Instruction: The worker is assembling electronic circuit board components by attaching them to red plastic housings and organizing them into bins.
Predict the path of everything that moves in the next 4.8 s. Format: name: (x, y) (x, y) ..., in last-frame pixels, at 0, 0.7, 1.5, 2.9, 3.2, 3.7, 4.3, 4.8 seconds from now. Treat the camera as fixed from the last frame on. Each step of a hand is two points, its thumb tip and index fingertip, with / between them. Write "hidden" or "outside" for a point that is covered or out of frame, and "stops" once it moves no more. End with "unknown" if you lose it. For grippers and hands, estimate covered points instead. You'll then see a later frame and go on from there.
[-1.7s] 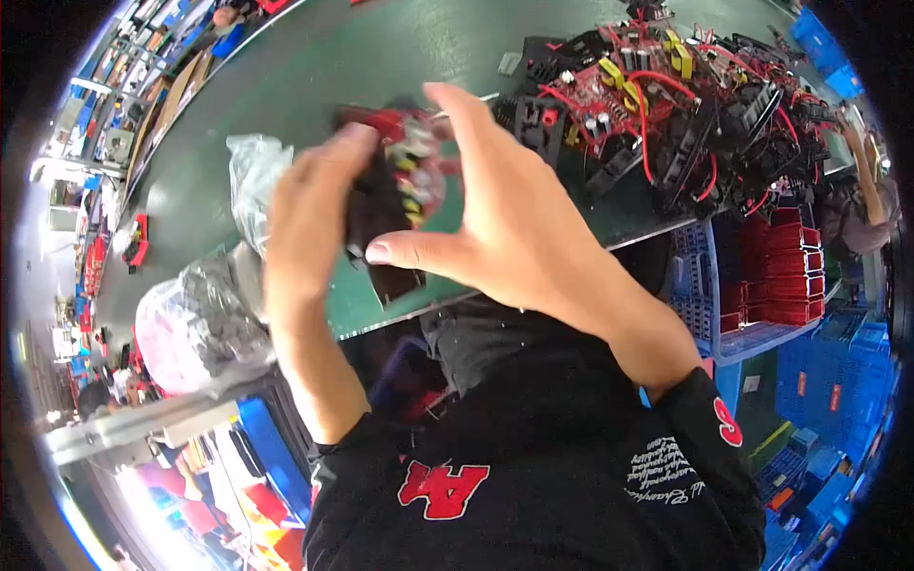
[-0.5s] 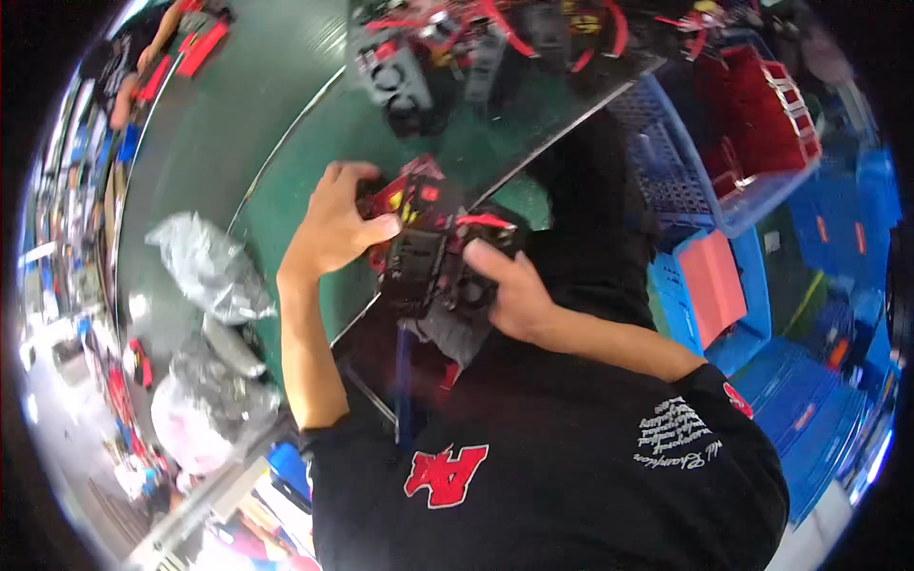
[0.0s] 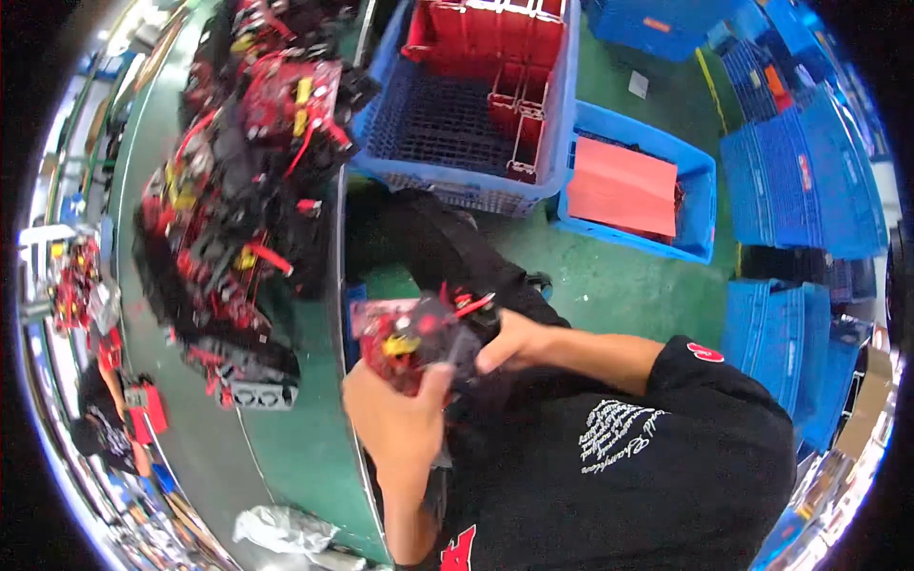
red circuit board assembly with black end panels: (417, 340) (628, 270) (559, 250) (422, 366) (417, 377) (428, 377) (381, 409) (349, 426)
red channel-shaped housing: (526, 150) (524, 139) (354, 433) (310, 455) (311, 451) (321, 457) (313, 467) (317, 461)
left hand: (437, 369)/(394, 362) (506, 139)/(496, 144) (347, 491)/(344, 464) (319, 493)/(337, 504) (266, 455)/(264, 470) (281, 459)/(270, 445) (303, 465)/(275, 453) (331, 471)/(304, 459)
right hand: (491, 370)/(432, 323) (663, 273)/(629, 248) (559, 231)/(566, 252) (460, 327)/(416, 334) (462, 334)/(415, 351) (461, 349)/(424, 341) (426, 419)/(392, 385) (380, 440)/(351, 409)

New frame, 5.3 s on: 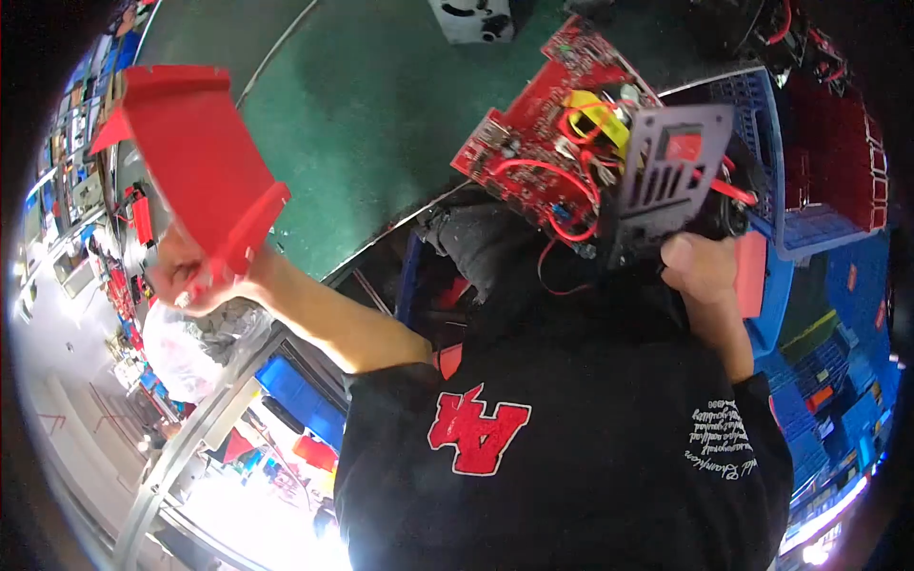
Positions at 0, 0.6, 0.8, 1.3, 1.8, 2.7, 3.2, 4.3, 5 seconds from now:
red circuit board assembly with black end panels: (600, 154) (536, 178) (534, 183) (531, 176) (521, 168) (475, 135) (492, 152) (481, 152) (448, 138)
red channel-shaped housing: (197, 164) (377, 143) (378, 145) (377, 141) (371, 139) (354, 137) (364, 129) stops
left hand: (164, 265)/(194, 256) (372, 199)/(366, 222) (373, 202)/(368, 222) (374, 198)/(362, 220) (380, 210)/(368, 226) (388, 184)/(370, 210) (447, 200)/(406, 195) (468, 192)/(404, 192) (470, 203)/(403, 196)
right hand: (655, 246)/(640, 142) (568, 254)/(557, 179) (568, 258)/(557, 180) (567, 255)/(552, 163) (561, 248)/(531, 166) (505, 164)/(507, 145) (536, 151)/(536, 136) (522, 173)/(523, 133) (500, 204)/(480, 148)

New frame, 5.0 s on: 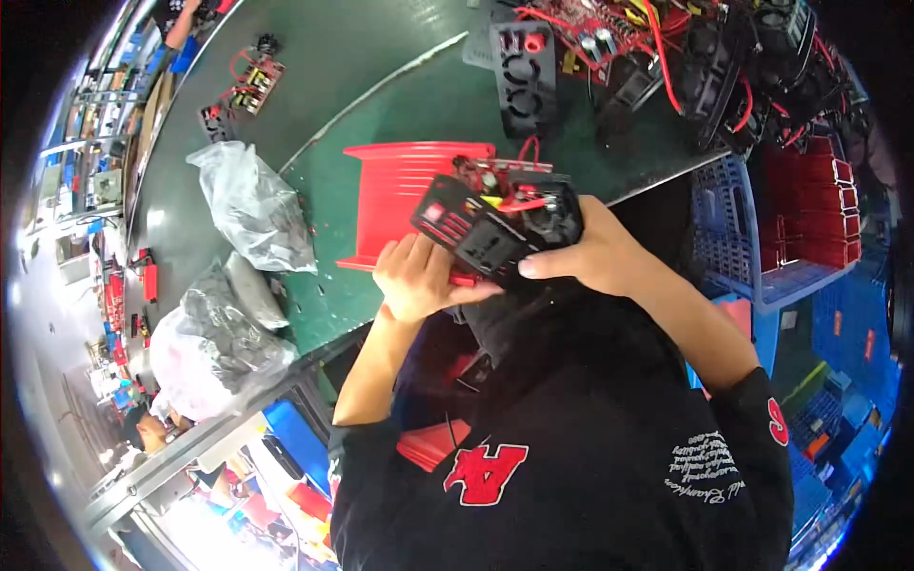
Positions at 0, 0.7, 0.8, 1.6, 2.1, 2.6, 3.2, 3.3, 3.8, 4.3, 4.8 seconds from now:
red circuit board assembly with black end panels: (493, 214) (656, 245) (673, 252) (677, 268) (695, 246) (644, 249) (570, 264) (562, 265) (532, 244) (519, 251) (505, 249)
red channel-shaped housing: (407, 200) (379, 198) (379, 198) (379, 198) (379, 198) (379, 198) (379, 198) (379, 198) (391, 196) (389, 213) (384, 210)
red circuit board assembly with black end panels: (249, 89) (249, 89) (230, 100) hidden hidden hidden hidden hidden hidden hidden hidden
left hand: (499, 273)/(442, 263) (198, 171)/(165, 161) (214, 130)/(185, 137) unknown
right hand: (532, 270)/(516, 225) (705, 307)/(677, 229) (708, 314)/(694, 241) (708, 335)/(694, 261) (734, 312)/(709, 237) (696, 313)/(670, 222) (618, 333)/(605, 259) (605, 336)/(588, 259) (564, 303)/(557, 242) (540, 303)/(537, 247) (534, 311)/(533, 244)

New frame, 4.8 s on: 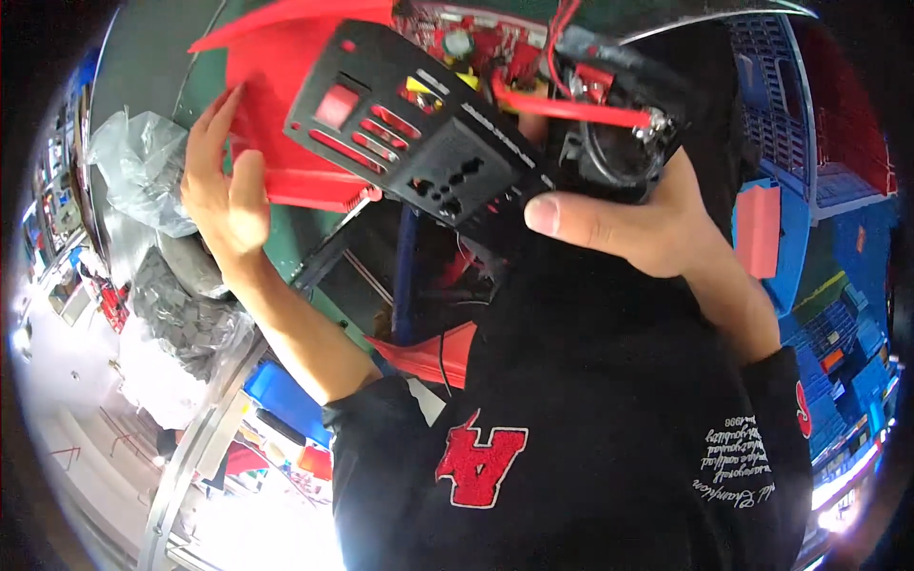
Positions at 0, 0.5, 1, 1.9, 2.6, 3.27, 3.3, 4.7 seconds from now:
red circuit board assembly with black end panels: (478, 114) (457, 160) (422, 158) hidden (90, 311) (55, 356) (52, 339) hidden
red channel-shaped housing: (293, 107) (296, 95) (296, 85) (215, 170) (179, 192) (181, 194) (183, 186) (115, 105)
left hand: (245, 150)/(239, 91) (257, 185)/(243, 101) (280, 166)/(239, 100) (253, 138)/(239, 113) (264, 139)/(302, 145) (267, 148)/(295, 155) (268, 146)/(293, 155) (263, 93)/(283, 81)
right hand: (544, 219)/(528, 102) (553, 254)/(511, 148) (512, 232)/(489, 141) (297, 115)/(312, 70) (399, 178)/(363, 170) (418, 128)/(429, 110) (416, 122)/(425, 105) unknown

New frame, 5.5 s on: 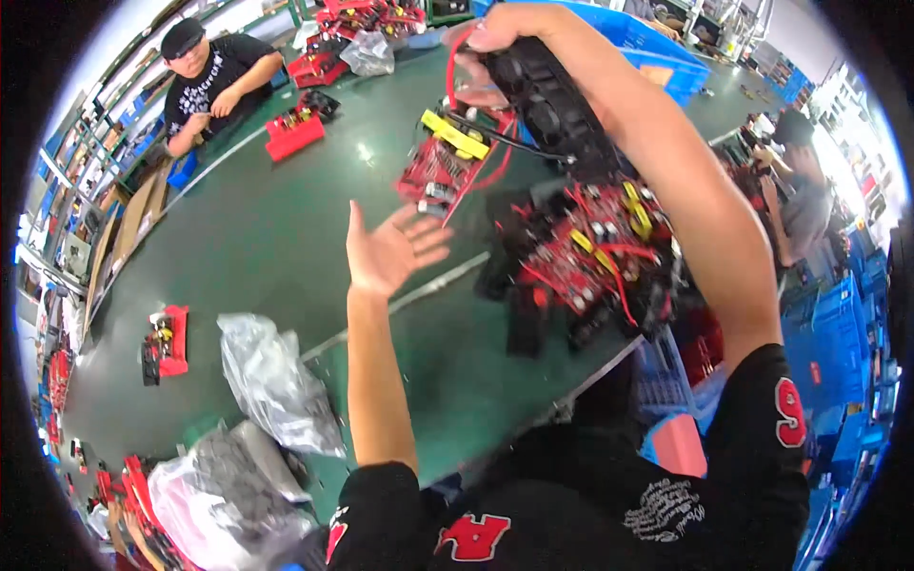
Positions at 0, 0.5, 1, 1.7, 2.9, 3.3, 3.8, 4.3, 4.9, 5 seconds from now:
red circuit board assembly with black end panels: (478, 136) (515, 410) (485, 418) (506, 417) (705, 456) (722, 425) (669, 420) (656, 411) (642, 413) (644, 418)
red channel-shaped housing: hidden hidden hidden hidden (737, 317) (591, 401) (429, 398) (432, 406) stops
left hand: (357, 202)/(420, 203) (382, 419)/(417, 409) (348, 407)/(382, 405) (492, 463)/(458, 404) (743, 318)/(743, 316) (585, 429)/(578, 419) (372, 428)/(355, 432) (406, 372)/(405, 355) (425, 356)/(426, 338) (423, 360)/(426, 341)
right hand: (483, 40)/(472, 46) (628, 405)/(536, 379) (536, 405)/(533, 387) (526, 462)/(529, 405) (729, 452)/(717, 456) (732, 408)/(730, 409) (680, 393)/(662, 399) (682, 372)/(654, 371) (669, 378)/(653, 379) (651, 388)/(644, 393)

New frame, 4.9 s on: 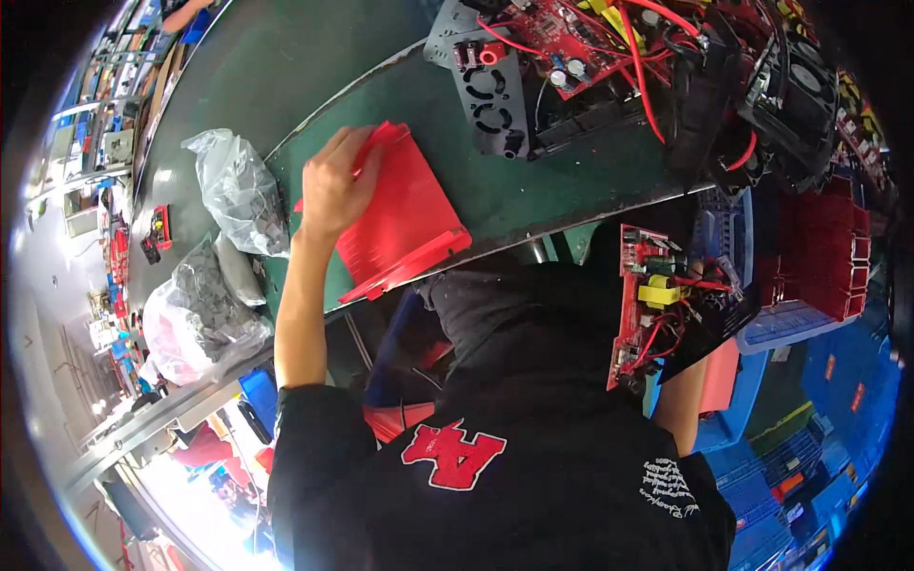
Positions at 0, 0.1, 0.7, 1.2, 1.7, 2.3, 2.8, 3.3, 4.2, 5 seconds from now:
red circuit board assembly with black end panels: (668, 303) (672, 310) (668, 301) (660, 325) (661, 323) (514, 249) (502, 253) (496, 253) stops
red channel-shaped housing: (393, 214) (392, 215) (387, 183) (386, 192) (381, 198) (378, 198) (377, 201) stops
left hand: (377, 147)/(378, 125) (369, 152)/(373, 128) (346, 232)/(316, 242) (353, 133)/(344, 117) (366, 148)/(364, 124) (369, 243)/(383, 176) (363, 246)/(381, 179) (361, 247)/(382, 179) (365, 257)/(384, 181) (369, 257)/(387, 179)
right hand: (719, 276)/(698, 264) (695, 275)/(683, 276) (705, 284)/(682, 282) (688, 307)/(661, 305) (695, 294)/(664, 286) (531, 307)/(556, 233) (512, 308)/(539, 237) (507, 310)/(534, 234) (499, 325)/(514, 242) (502, 315)/(517, 243)

